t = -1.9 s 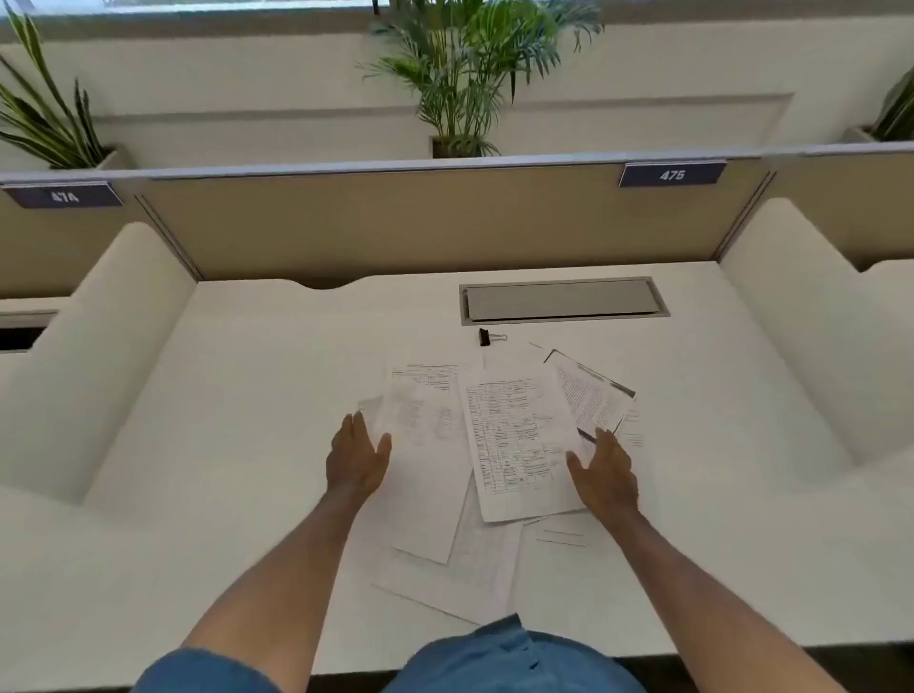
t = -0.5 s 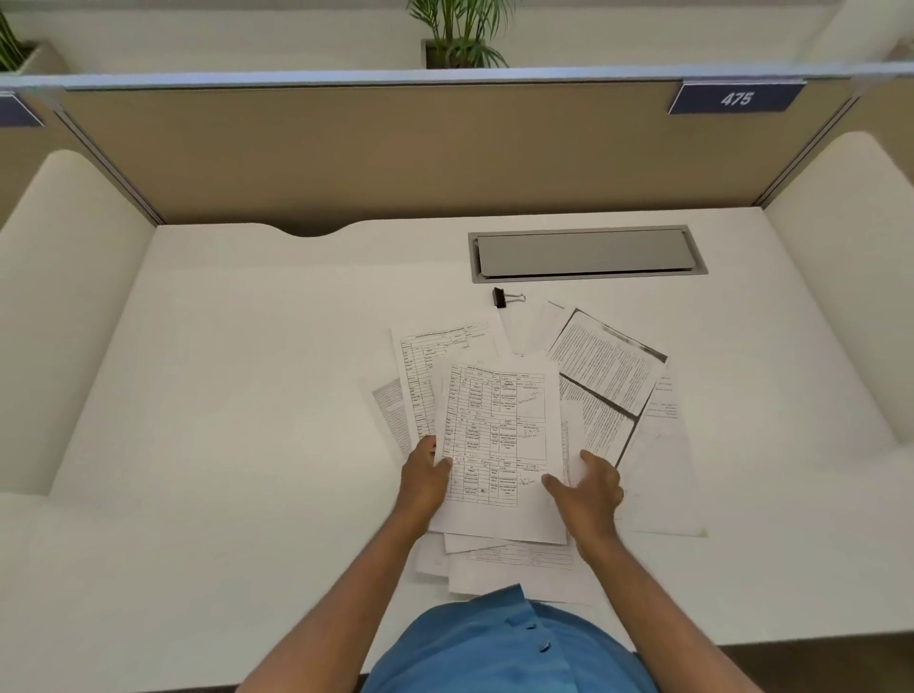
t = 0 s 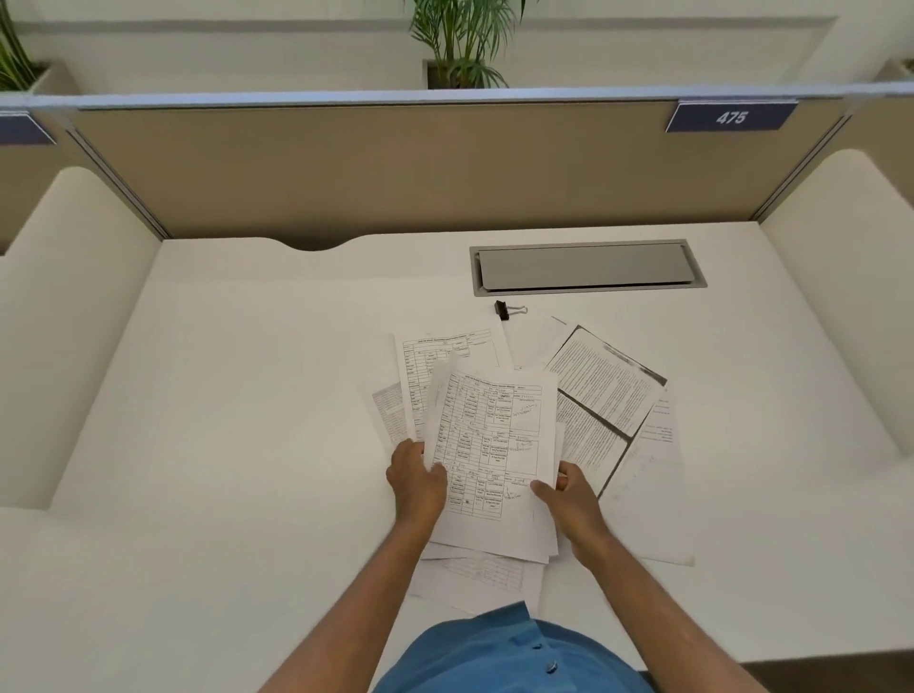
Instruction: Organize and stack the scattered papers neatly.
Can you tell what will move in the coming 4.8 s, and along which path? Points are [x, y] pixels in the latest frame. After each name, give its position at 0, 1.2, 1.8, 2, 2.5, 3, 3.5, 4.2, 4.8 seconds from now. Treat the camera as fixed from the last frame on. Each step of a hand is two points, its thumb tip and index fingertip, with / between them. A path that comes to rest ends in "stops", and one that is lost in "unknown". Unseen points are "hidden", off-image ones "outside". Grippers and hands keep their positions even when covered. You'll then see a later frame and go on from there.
stack of printed papers: [493, 460] [492, 358] [507, 411] [500, 414] [481, 433] [473, 444] [495, 368] [521, 406] [502, 405]
left hand: [435, 467]/[434, 449] [440, 369]/[441, 349] [459, 423]/[455, 392] [459, 429]/[458, 407] [437, 432]/[425, 417] [436, 436]/[419, 420] [446, 379]/[447, 364] [474, 417]/[475, 388] [467, 405]/[465, 399]
right hand: [533, 484]/[545, 467] [537, 404]/[542, 383] [543, 437]/[553, 410] [536, 446]/[537, 423] [532, 422]/[537, 413] [524, 445]/[529, 420] [543, 406]/[540, 383] [554, 436]/[560, 411] [611, 435]/[637, 431]

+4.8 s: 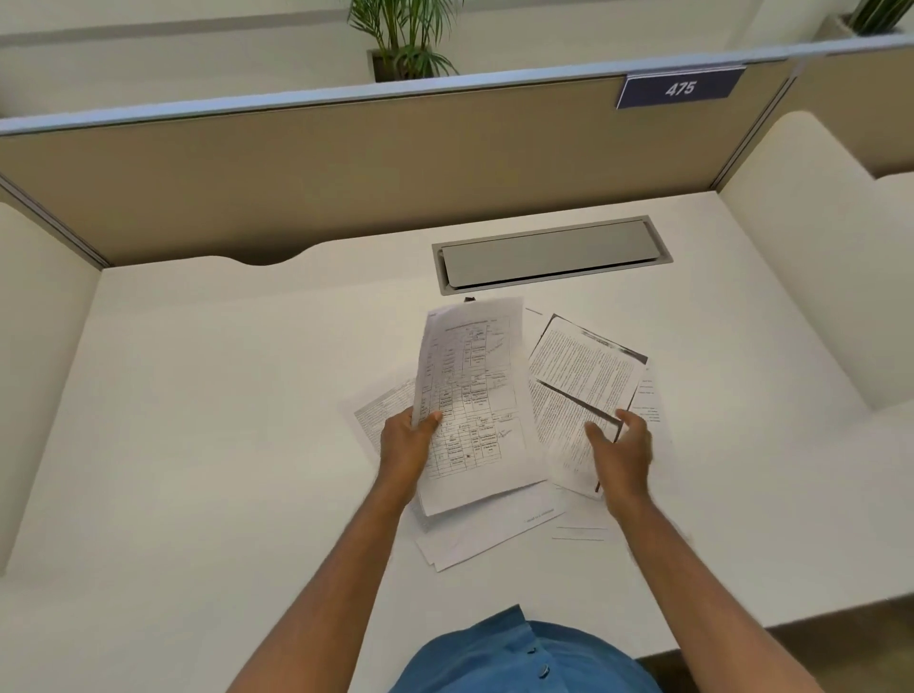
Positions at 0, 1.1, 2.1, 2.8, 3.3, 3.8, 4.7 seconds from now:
stack of printed papers: [478, 407] [520, 421] [494, 444] [506, 365] [504, 433] [490, 403] [476, 463]
left hand: [442, 412]/[440, 405] [482, 411]/[478, 397] [463, 429]/[464, 414] [458, 390]/[457, 360] [467, 455]/[468, 422] [446, 431]/[446, 415] [419, 468]/[418, 452]
right hand: [591, 425]/[616, 417] [586, 443]/[579, 417] [533, 441]/[527, 420] [555, 397]/[562, 367] [545, 439]/[546, 414] [539, 430]/[532, 412] [519, 467]/[531, 435]

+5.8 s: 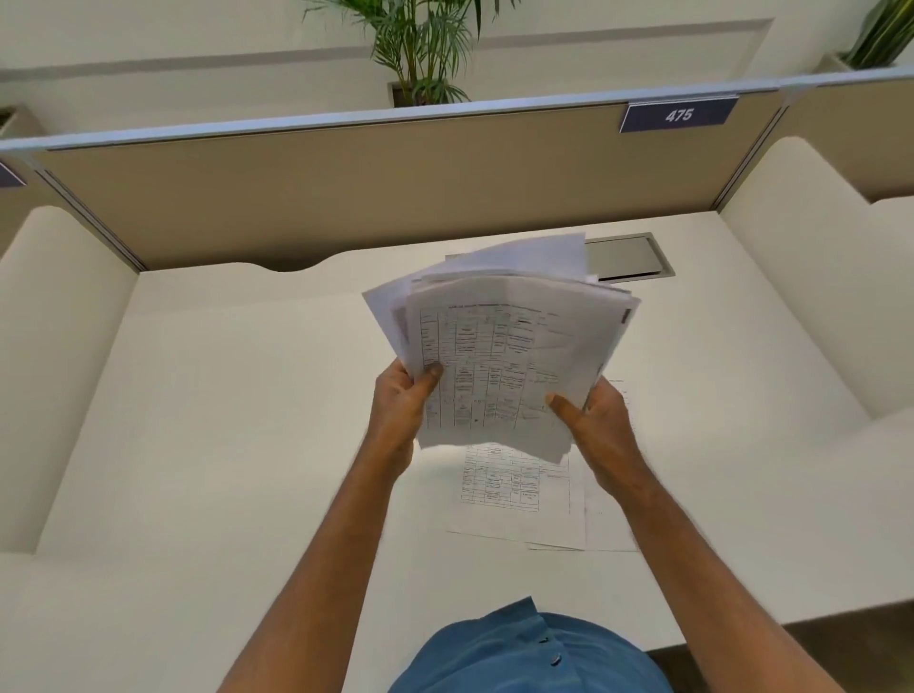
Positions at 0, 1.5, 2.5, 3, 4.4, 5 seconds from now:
stack of printed papers: [503, 360] [526, 403] [527, 461] [530, 464] [513, 397] [515, 395]
left hand: [439, 370]/[447, 357] [467, 408]/[474, 396] [468, 451]/[473, 447] [472, 456]/[478, 441] [459, 400]/[461, 374] [476, 366]/[468, 366]
right hand: [550, 398]/[554, 374] [568, 428]/[571, 411] [611, 456]/[639, 449] [570, 451]/[591, 448] [564, 414]/[565, 381] [586, 349]/[581, 369]

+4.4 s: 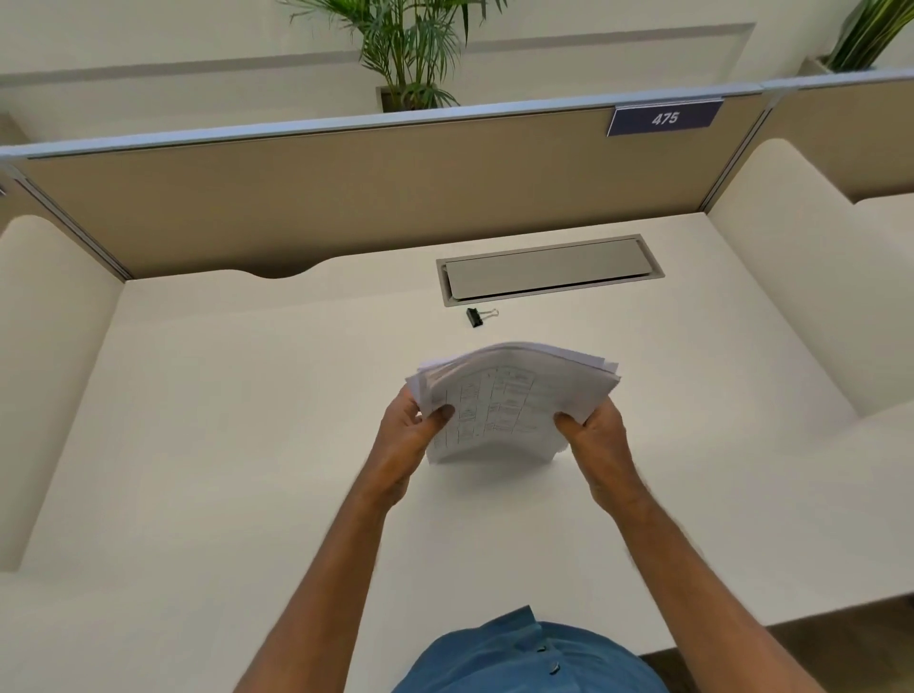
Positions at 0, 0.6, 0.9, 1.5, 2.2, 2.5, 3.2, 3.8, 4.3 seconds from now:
stack of printed papers: [506, 403] [507, 401] [510, 402] [507, 407] [482, 398] [459, 389] [487, 374] [486, 419] [494, 430]
left hand: [451, 407]/[453, 381] [467, 373]/[459, 373] [454, 363]/[464, 381] [477, 386]/[479, 371] [435, 388]/[432, 376] [406, 384]/[391, 366] [401, 386]/[403, 374] [422, 429]/[423, 411] [427, 444]/[427, 433]
right hand: [557, 419]/[557, 385] [577, 354]/[573, 374] [584, 356]/[579, 353] [542, 379]/[543, 370] [543, 436]/[533, 423] [555, 424]/[547, 403] [568, 389]/[566, 376] [556, 419]/[556, 400] [563, 436]/[557, 429]

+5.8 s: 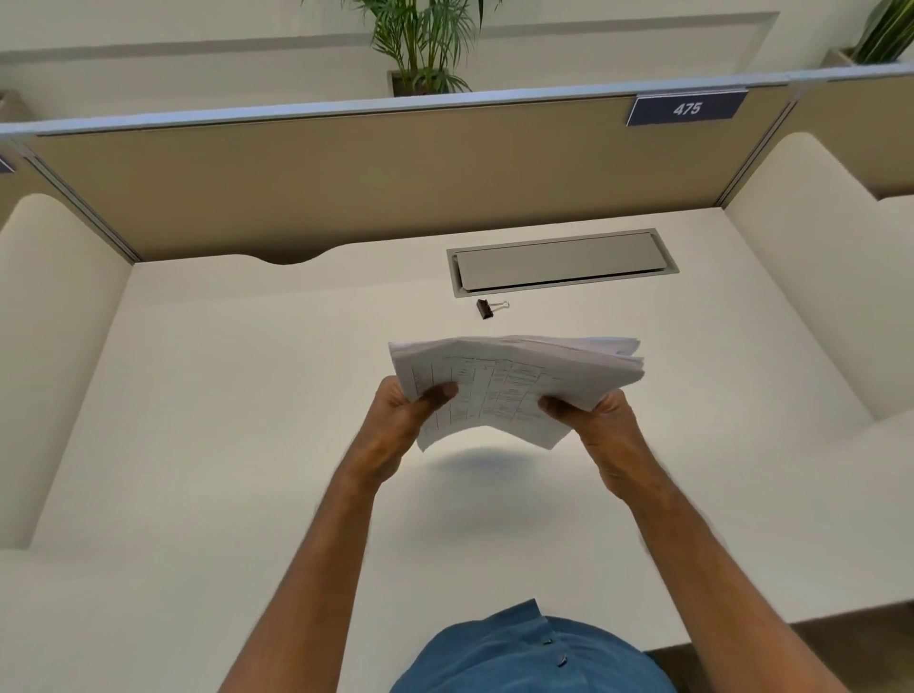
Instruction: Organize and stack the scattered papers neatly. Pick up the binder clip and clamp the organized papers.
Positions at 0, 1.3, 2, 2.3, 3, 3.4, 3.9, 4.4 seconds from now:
stack of printed papers: [504, 386] [482, 425] stops
black binder clip: [487, 309] [487, 309] [487, 309] [487, 309] [483, 306] [477, 302] [493, 351] [503, 375]
left hand: [452, 391]/[463, 375] [447, 465]/[442, 466] [460, 391]/[423, 362] [471, 357]/[445, 324] [460, 365]/[439, 341] [461, 344]/[444, 321] [489, 389]/[491, 381] [495, 417]/[497, 413]
right hand: [542, 407]/[544, 385] [533, 461]/[537, 451] [521, 383]/[533, 359] [490, 326]/[487, 295] [489, 313]/[476, 308] [478, 313]/[476, 297] [495, 352]/[494, 346] [507, 378]/[502, 371]

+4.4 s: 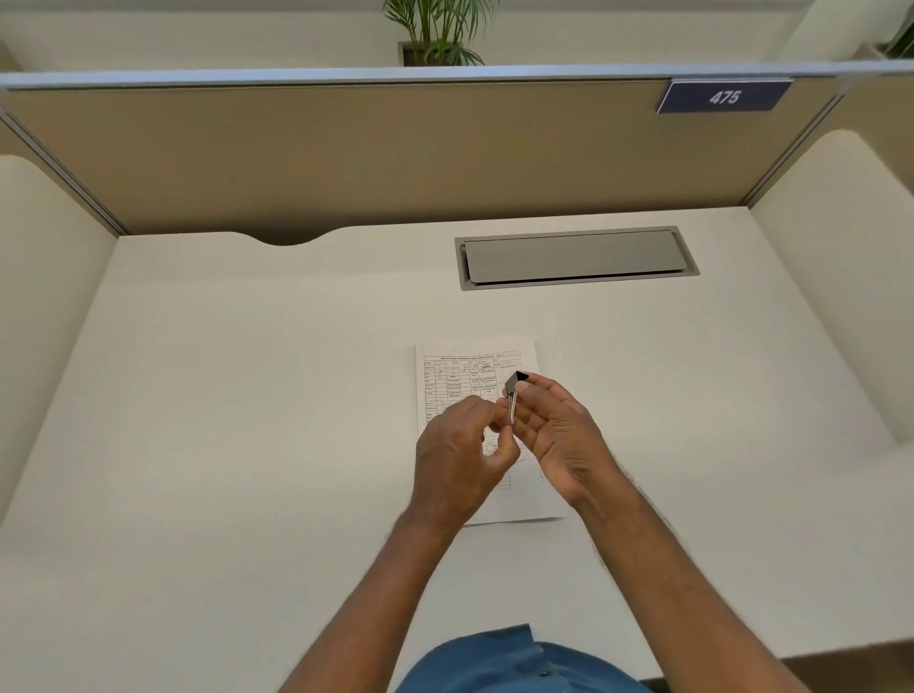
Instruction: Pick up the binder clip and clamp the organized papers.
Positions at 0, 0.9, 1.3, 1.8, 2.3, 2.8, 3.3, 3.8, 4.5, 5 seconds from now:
black binder clip: [514, 384] [489, 411] [495, 414] [496, 403] [480, 393] [481, 394] [480, 400] [485, 378] [483, 385] [482, 385]
left hand: [504, 430]/[506, 426] [491, 415]/[488, 402] [489, 414]/[488, 402] [490, 403]/[485, 394] [478, 400]/[471, 403] [486, 405]/[479, 410] [483, 413]/[481, 416] [445, 360]/[429, 343] [447, 377]/[429, 344] [447, 378]/[433, 337]
right hand: [519, 389]/[513, 378] [502, 402]/[494, 412] [508, 382]/[502, 391] [506, 381]/[476, 394] [476, 420]/[475, 401] [496, 389]/[492, 382] [489, 395]/[492, 386] [494, 373]/[495, 372] [493, 377]/[492, 378] [491, 378]/[491, 378]

